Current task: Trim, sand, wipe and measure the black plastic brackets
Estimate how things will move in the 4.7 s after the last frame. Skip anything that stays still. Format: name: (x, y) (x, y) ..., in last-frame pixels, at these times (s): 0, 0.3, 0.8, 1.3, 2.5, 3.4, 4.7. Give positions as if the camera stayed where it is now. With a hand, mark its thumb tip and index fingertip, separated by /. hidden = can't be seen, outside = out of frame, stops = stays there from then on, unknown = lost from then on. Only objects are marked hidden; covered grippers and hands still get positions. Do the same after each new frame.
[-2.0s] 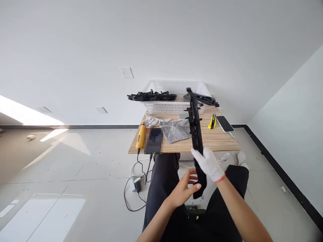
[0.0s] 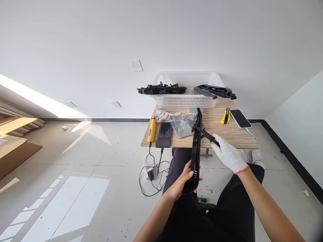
long black plastic bracket: (196, 149) (194, 143) (205, 147) (205, 150) (201, 147) (203, 132) (203, 132)
black caliper: (207, 136) (199, 143) (208, 147) (211, 151) (199, 134) (198, 126) (198, 126)
left hand: (195, 170)/(195, 159) (195, 158)/(192, 153) (173, 134)/(159, 120) (172, 129)/(165, 121) (192, 168)/(201, 168) (252, 125)/(249, 116) (192, 150)/(192, 143)
right hand: (214, 143)/(214, 135) (197, 153)/(197, 155) (202, 161)/(206, 168) (205, 165)/(210, 172) (204, 141)/(209, 138) (247, 129)/(248, 130) (266, 121)/(260, 120)

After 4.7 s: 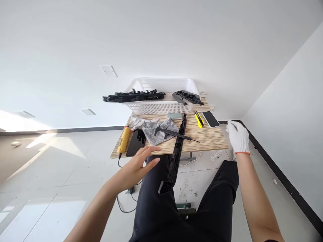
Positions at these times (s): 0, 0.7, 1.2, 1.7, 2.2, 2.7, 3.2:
black caliper: (172, 133) (173, 133) (187, 153) stops
left hand: (158, 159)/(162, 151) (177, 189)/(181, 175) (171, 193)/(176, 176) (172, 191)/(176, 178) (168, 194)/(172, 181) stops
right hand: (230, 124)/(227, 123) (187, 138)/(185, 134) (206, 159)/(201, 156) (194, 156)/(195, 154) (196, 153)/(196, 146) (193, 155)/(198, 152) (190, 157)/(200, 154)

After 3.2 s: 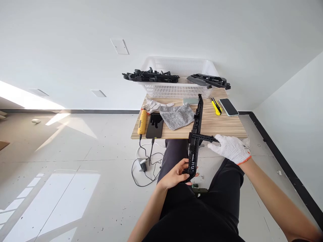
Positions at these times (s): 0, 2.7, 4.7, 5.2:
long black plastic bracket: (195, 138) (196, 131) stops
black caliper: (204, 138) (208, 111) hidden hidden
left hand: (191, 176)/(192, 165) (240, 109)/(223, 104) (235, 113)/(222, 106) (239, 112)/(225, 104)
right hand: (209, 143)/(218, 141) (209, 122)/(210, 118) unknown

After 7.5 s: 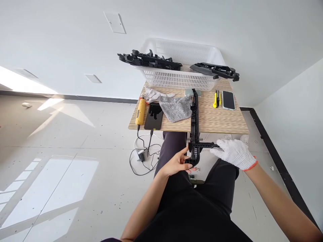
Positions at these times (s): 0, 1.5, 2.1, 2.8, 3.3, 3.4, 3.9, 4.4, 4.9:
black caliper: (204, 145) (203, 147) (202, 141) (202, 140) (202, 131) (202, 131) (203, 132) (203, 132) (204, 127)
left hand: (194, 167)/(193, 144) (193, 166)/(190, 145) (191, 166)/(187, 145) (191, 166)/(186, 143) (191, 166)/(186, 143) (191, 166)/(186, 143) (190, 166)/(187, 143) (191, 166)/(187, 143) (190, 157)/(193, 144)
right hand: (212, 148)/(222, 147) (215, 147)/(221, 149) (210, 144)/(220, 144) (210, 145)/(218, 143) (208, 134)/(218, 135) (208, 133)/(217, 134) (209, 135)/(217, 134) (212, 133)/(218, 136) (213, 130)/(219, 133)

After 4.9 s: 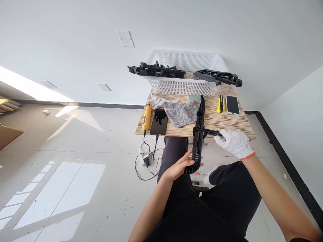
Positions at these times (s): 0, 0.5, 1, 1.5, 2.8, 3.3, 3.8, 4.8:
long black plastic bracket: (198, 134) (197, 136) (201, 133) (205, 132) (205, 131) (205, 131) stops
black caliper: (208, 132) (206, 136) (212, 126) (216, 128) (215, 127) (218, 121) (219, 121) (225, 111)
left hand: (195, 163)/(198, 149) (191, 169)/(197, 153) (195, 172)/(198, 154) (197, 173)/(199, 156) (194, 174)/(197, 157) (194, 176)/(197, 158) (193, 177)/(198, 157) (195, 179)/(199, 159)
right hand: (217, 135)/(224, 138) (215, 139)/(222, 142) (223, 131)/(229, 135) (225, 133)/(233, 136) (226, 131)/(231, 136) (223, 128)/(233, 130) (225, 127)/(234, 130) (236, 118)/(243, 122)

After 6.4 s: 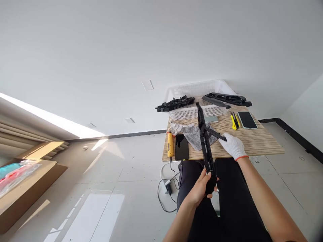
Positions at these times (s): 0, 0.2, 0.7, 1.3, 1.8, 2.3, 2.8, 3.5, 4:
long black plastic bracket: (206, 147) (200, 149) (196, 160) (201, 160) (198, 157) (196, 158) (196, 158) (199, 145) (202, 142)
black caliper: (214, 133) (209, 133) (205, 124) (203, 123) (204, 124) (202, 124) (202, 124) (216, 122) (223, 170)
left hand: (211, 172)/(212, 173) (209, 175)/(210, 175) (199, 189)/(196, 182) (207, 190)/(201, 183) (203, 191)/(197, 183) (200, 191)/(194, 184) (199, 191)/(193, 184) (206, 179)/(201, 175) (216, 190)/(206, 172)
right hand: (219, 138)/(221, 140) (213, 137)/(217, 138) (209, 126)/(214, 128) (207, 126)/(211, 123) (209, 125)/(213, 123) (207, 126)/(214, 125) (206, 127)/(215, 126) (220, 130)/(228, 133) (224, 173)/(239, 170)

